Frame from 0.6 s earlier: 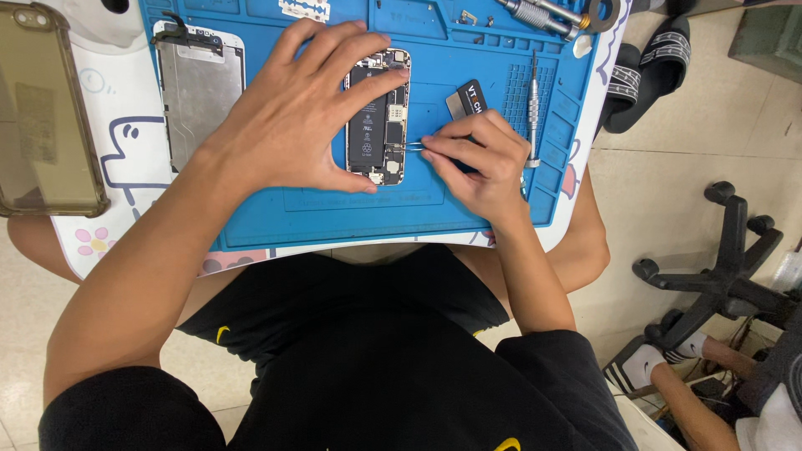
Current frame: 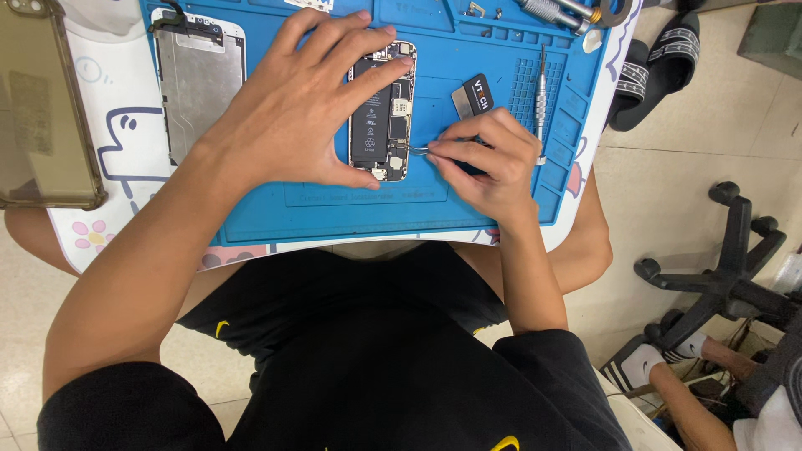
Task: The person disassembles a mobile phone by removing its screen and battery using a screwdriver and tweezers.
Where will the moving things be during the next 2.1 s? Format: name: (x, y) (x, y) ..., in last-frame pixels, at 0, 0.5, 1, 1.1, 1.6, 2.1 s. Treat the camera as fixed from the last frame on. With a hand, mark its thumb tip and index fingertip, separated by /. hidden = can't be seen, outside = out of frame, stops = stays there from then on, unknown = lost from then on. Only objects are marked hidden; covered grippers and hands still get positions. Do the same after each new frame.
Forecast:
left hand: (379, 189)/(408, 60) (344, 181)/(356, 24) stops

